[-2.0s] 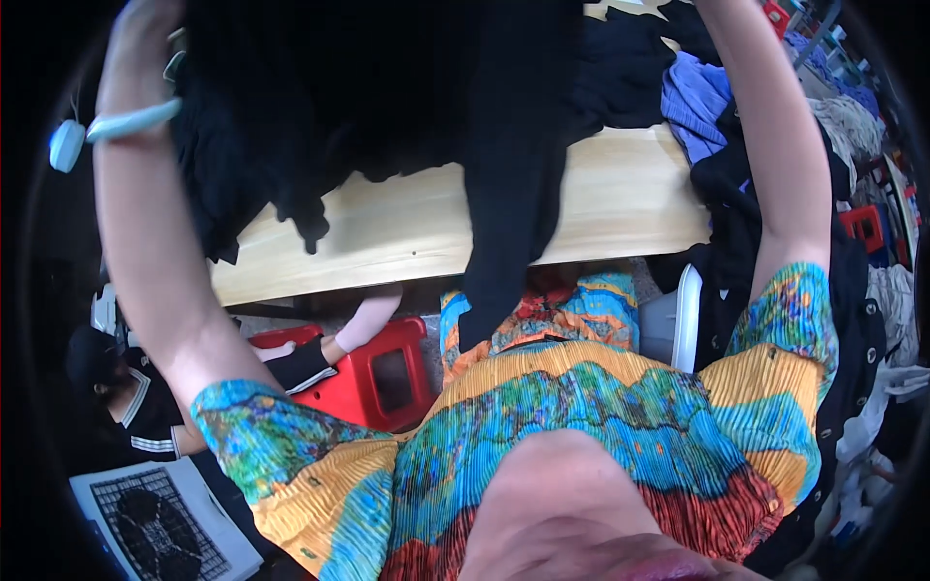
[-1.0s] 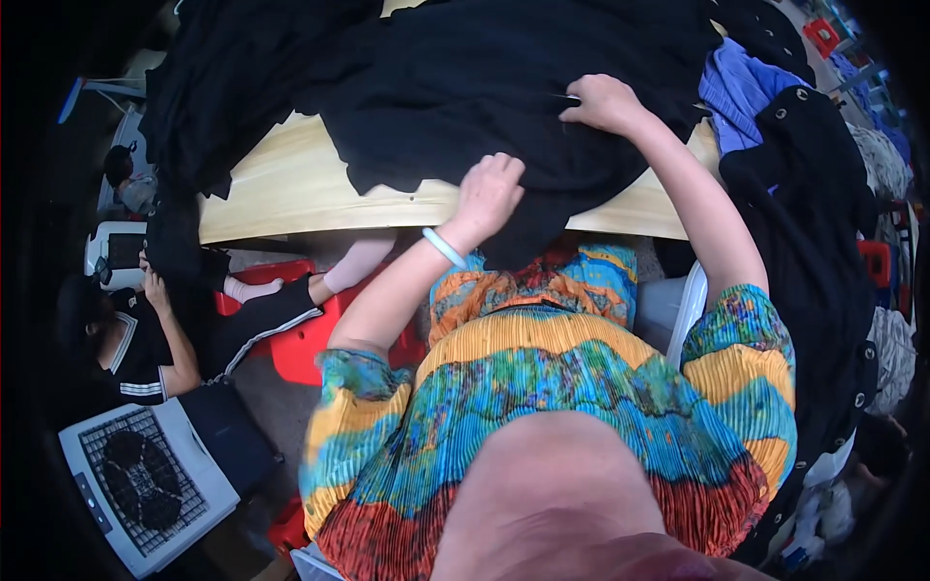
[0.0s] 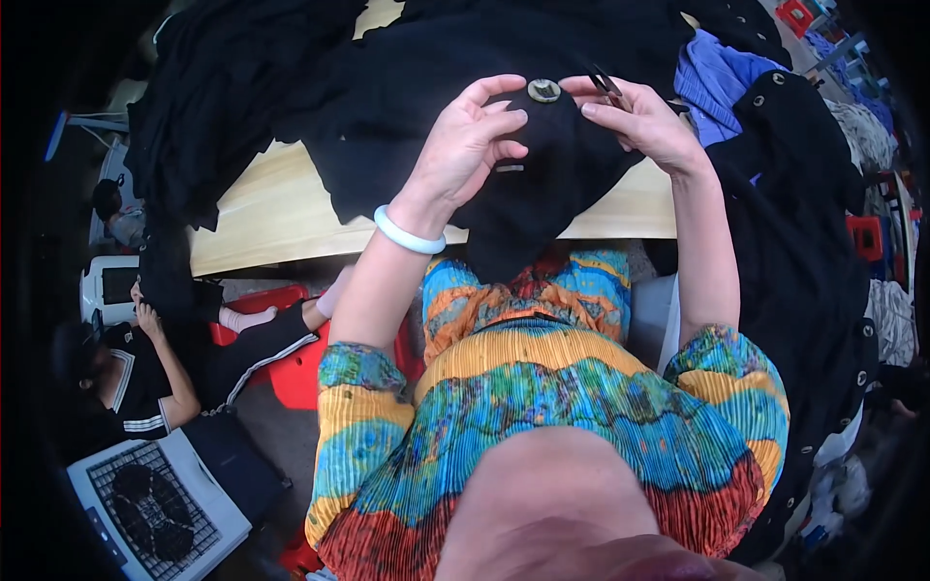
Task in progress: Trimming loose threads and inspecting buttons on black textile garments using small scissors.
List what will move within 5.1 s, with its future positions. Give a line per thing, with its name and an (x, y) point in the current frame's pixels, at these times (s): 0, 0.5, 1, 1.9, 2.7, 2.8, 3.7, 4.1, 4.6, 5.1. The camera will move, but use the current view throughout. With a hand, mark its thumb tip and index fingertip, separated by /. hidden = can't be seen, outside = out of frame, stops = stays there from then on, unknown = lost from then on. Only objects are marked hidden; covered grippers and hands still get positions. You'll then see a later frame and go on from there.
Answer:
black buttoned garment: (501, 138) (516, 154) (532, 155) (520, 156) (525, 147) (523, 140) (519, 135) (517, 147) (517, 147) (511, 162)
small thread snips: (607, 87) (594, 85) (578, 91) (562, 113) (584, 94) (610, 84) (618, 63) (585, 79) (590, 67) (578, 92)
left hand: (525, 111)/(524, 82) (532, 124)/(527, 94) (533, 115)/(530, 105) (535, 95)/(540, 99) (508, 75)/(515, 82) (499, 73)/(510, 71) (523, 100)/(531, 74) (513, 113)/(520, 91) (503, 117)/(501, 88) (524, 120)/(516, 120)
right hand: (583, 106)/(568, 89) (575, 103)/(572, 100) (562, 111)/(563, 109) (577, 120)/(564, 145) (568, 105)/(569, 73) (579, 103)/(578, 71) (600, 84)/(587, 48) (572, 110)/(552, 79) (562, 102)/(550, 64) (563, 122)/(538, 74)

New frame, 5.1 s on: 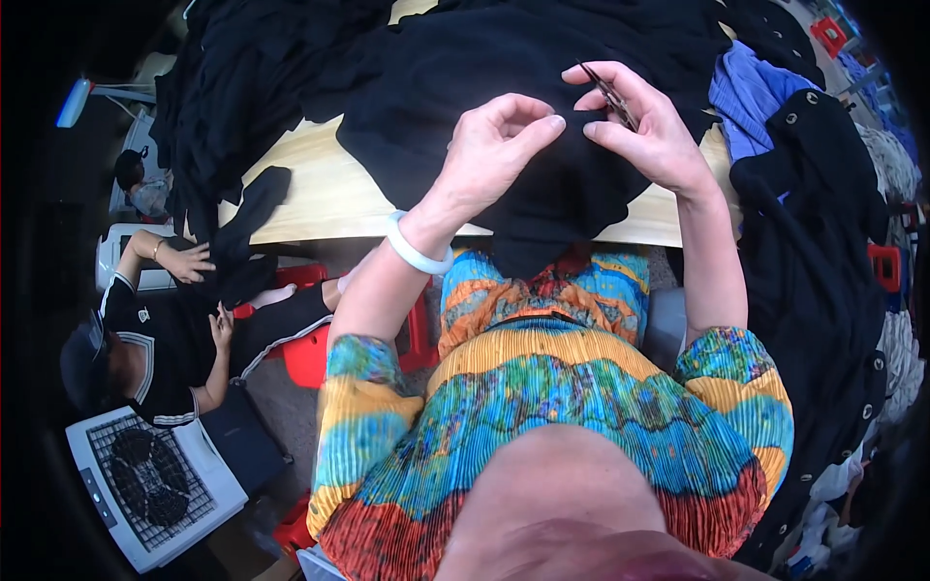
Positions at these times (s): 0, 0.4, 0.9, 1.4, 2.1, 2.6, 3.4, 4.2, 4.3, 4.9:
black buttoned garment: (541, 163) (536, 167) (543, 160) (543, 152) (545, 155) (535, 152) (558, 142) (561, 151) (561, 151) (567, 158)
small thread snips: (612, 97) (611, 103) (629, 78) (626, 99) (610, 114) (650, 94) (625, 77) (631, 93) (632, 93) (625, 100)
left hand: (556, 122)/(548, 120) (551, 112)/(552, 122) (559, 107)/(559, 112) (564, 90)/(566, 97) (575, 90)/(574, 95) (532, 107)/(559, 84) (546, 110)/(572, 96) (558, 98)/(556, 92) (556, 95)/(551, 91) (580, 114)/(585, 100)
right hand: (595, 127)/(573, 77) (595, 130)/(572, 84) (610, 104)/(600, 74) (619, 108)/(635, 95) (610, 126)/(621, 108) (628, 109)/(638, 66) (616, 102)/(602, 54) (606, 108)/(599, 64) stops

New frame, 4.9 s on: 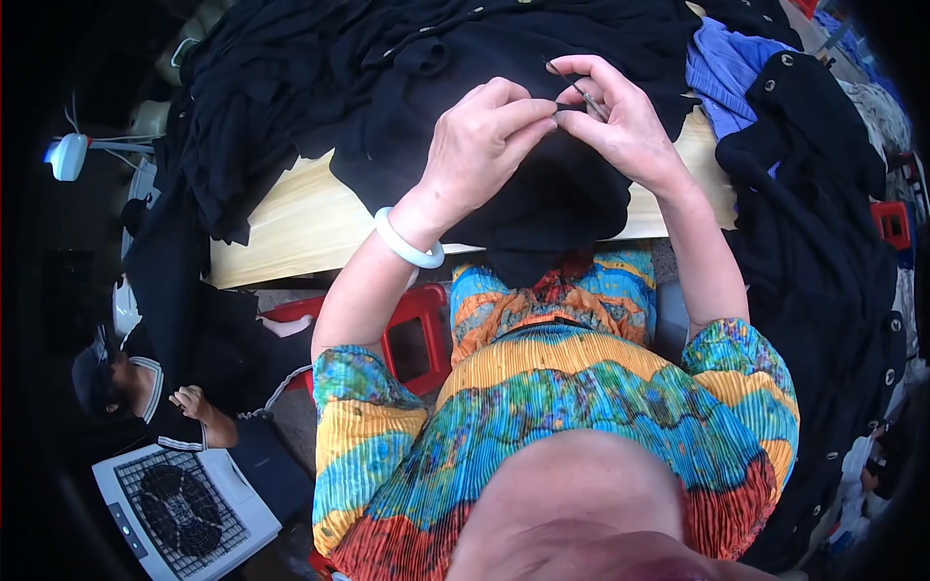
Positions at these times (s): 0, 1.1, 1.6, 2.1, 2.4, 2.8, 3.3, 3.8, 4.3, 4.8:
black buttoned garment: (538, 167) (530, 166) (557, 157) (543, 160) (530, 159) (518, 160) (517, 161) (524, 173) stops
small thread snips: (587, 99) (577, 90) (578, 87) (574, 101) (575, 89) (579, 91) (580, 113) (571, 132) (570, 129) (578, 122)
left hand: (544, 121)/(546, 107) (517, 117)/(518, 110) (538, 117)/(544, 106) (533, 112)/(531, 111) (520, 96)/(516, 102) (516, 97)/(515, 104) (532, 95)/(537, 107) (544, 109)/(546, 120) (550, 105)/(552, 116) (542, 93)/(543, 100)
right hand: (566, 114)/(556, 73) (563, 121)/(552, 89) (559, 111)/(552, 72) (555, 125)/(550, 86) (557, 118)/(551, 82) (562, 117)/(555, 81) (574, 124)/(586, 101) (573, 144)/(585, 126) (567, 139)/(580, 128) (573, 129)/(583, 120)

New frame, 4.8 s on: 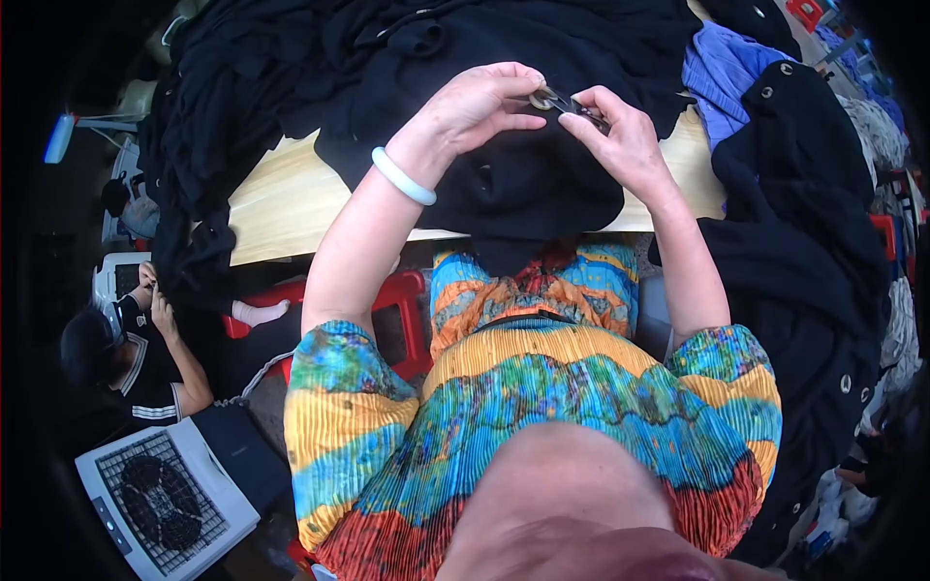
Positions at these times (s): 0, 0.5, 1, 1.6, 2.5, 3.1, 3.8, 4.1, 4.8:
black buttoned garment: (516, 157) (514, 154) (520, 141) (537, 149) (527, 149) (537, 160) (531, 163) (526, 164) (524, 168)
small thread snips: (574, 109) (584, 102) (624, 88) (694, 94) (593, 88) (587, 74) (576, 95) (589, 108) (592, 102)
left hand: (540, 76)/(540, 84) (536, 76)/(542, 81) (500, 46)/(512, 51) (540, 90)/(546, 118) (523, 112)/(538, 98) (529, 120)/(526, 101) (527, 110)/(519, 113) (518, 94)/(523, 105) (522, 86)/(528, 97)
right hand: (569, 116)/(579, 107) (575, 106)/(585, 99) (610, 108)/(594, 90) (678, 115)/(657, 80) (575, 103)/(553, 70) (567, 97)/(555, 75) (554, 109)/(548, 84) (573, 117)/(579, 100) (583, 117)/(584, 105)

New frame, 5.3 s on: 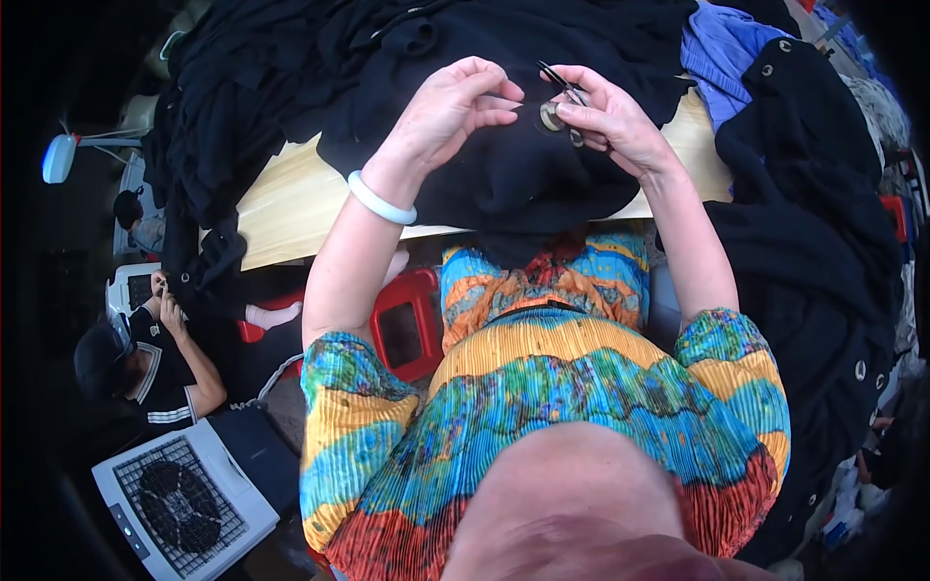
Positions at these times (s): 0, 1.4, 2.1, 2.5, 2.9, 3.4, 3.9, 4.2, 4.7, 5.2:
small thread snips: (567, 90) (578, 80) (576, 110) (607, 68) (597, 67) (694, 18) (601, 63) (543, 84) (562, 77) (558, 76)
left hand: (499, 67)/(506, 78) (531, 86)/(536, 93) (549, 105)/(547, 107) (503, 67)/(507, 75) (521, 97)/(538, 91) (483, 121)/(479, 114) (488, 120)/(502, 113) (470, 120)/(487, 111) (505, 128)/(502, 111) (527, 124)/(483, 101)
right hand: (560, 105)/(548, 74) (587, 86)/(582, 85) (579, 106)/(571, 124) (617, 77)/(601, 77) (584, 92)/(570, 58) (678, 38)/(668, 3) (593, 88)/(569, 46) (547, 116)/(518, 84) (555, 109)/(531, 76) (550, 110)/(531, 80)

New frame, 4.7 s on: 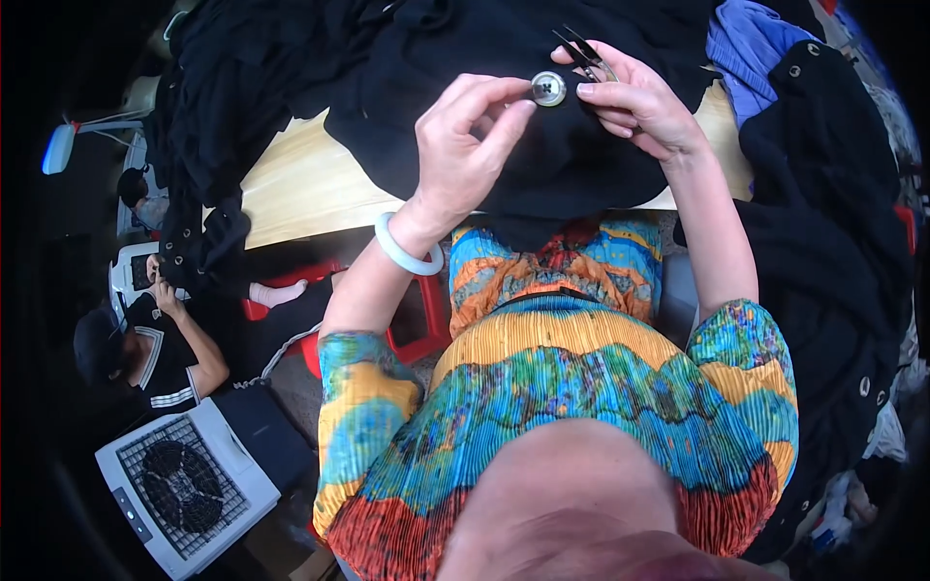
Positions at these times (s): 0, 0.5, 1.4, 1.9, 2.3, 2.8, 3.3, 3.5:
small thread snips: (589, 58) (585, 57) (594, 60) (605, 59) (609, 67) (589, 130) (585, 118) (584, 114)
left hand: (527, 108)/(524, 90) (549, 105)/(504, 78) (527, 75)/(527, 83) (517, 69)/(533, 82) (530, 77)/(525, 105) (519, 50)/(531, 73) (543, 62)/(556, 76) (533, 57)/(544, 71)
right hand: (580, 91)/(555, 55) (576, 92)/(556, 59) (590, 84)/(569, 63) (607, 84)/(581, 62) (605, 88)/(584, 66) (604, 118)/(574, 137) (592, 103)/(567, 118) (588, 100)/(567, 115)

